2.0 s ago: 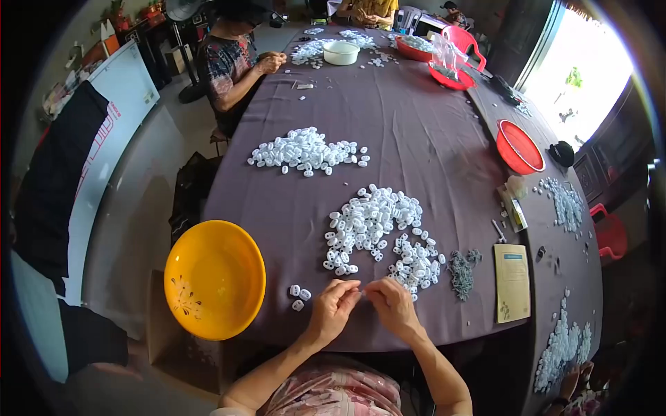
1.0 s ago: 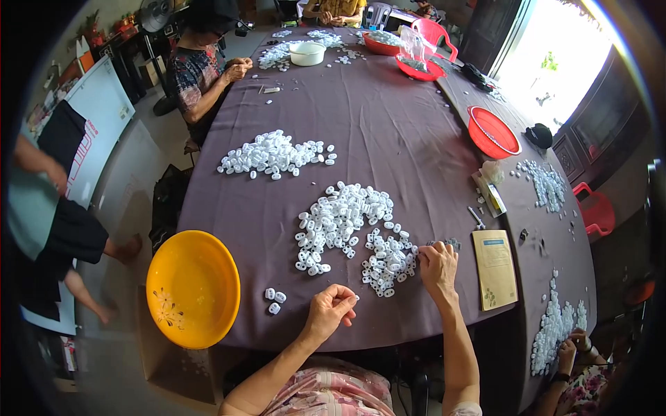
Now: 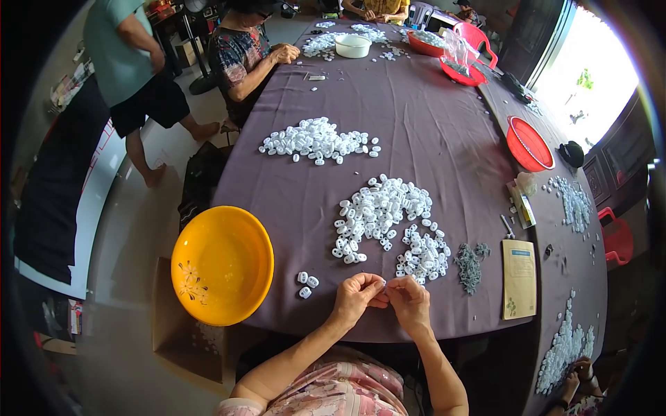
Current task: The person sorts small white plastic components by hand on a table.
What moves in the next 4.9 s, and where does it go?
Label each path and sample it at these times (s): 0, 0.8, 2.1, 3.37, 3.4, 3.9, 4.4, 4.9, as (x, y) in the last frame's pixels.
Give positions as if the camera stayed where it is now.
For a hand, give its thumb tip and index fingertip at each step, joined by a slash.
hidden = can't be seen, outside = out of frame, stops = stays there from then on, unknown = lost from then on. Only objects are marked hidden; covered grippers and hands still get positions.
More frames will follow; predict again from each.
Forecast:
small white oval plastic shell: (384, 283) (383, 283) (380, 288) (375, 271) stops
right hand: (390, 289)/(392, 287) (388, 290)/(390, 288) (388, 291)/(388, 286) (379, 272)/(379, 267) (378, 273)/(379, 267) (378, 274)/(377, 270) stops

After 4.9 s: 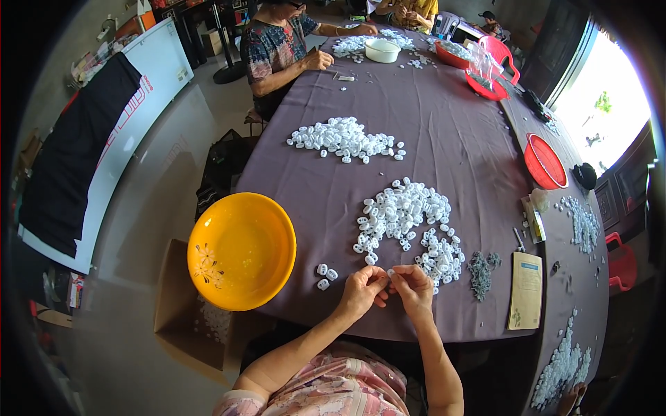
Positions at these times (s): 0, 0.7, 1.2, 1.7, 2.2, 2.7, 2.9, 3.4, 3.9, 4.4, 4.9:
right hand: (394, 275)/(394, 271) (395, 276)/(394, 272) (402, 270)/(402, 265) (393, 280)/(391, 276) (393, 280)/(390, 279) (395, 279)/(396, 275) (399, 277)/(402, 275) (383, 294)/(388, 287) (399, 272)/(397, 266) (393, 276)/(391, 269) (397, 276)/(396, 272)

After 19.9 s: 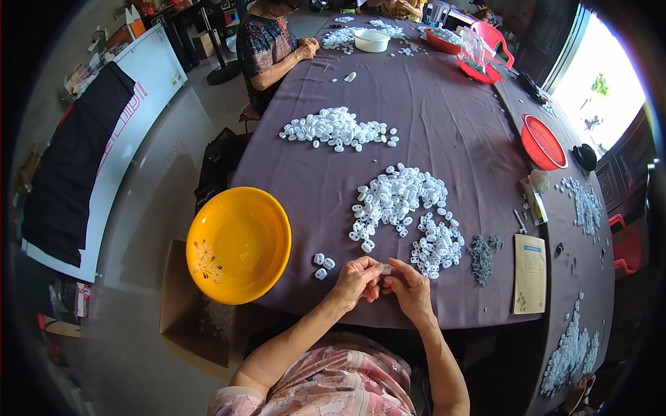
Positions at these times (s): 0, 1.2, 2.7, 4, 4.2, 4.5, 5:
left hand: (381, 261)/(382, 271) (383, 278)/(387, 271) (376, 278)/(382, 270) (378, 269)/(381, 275) stops

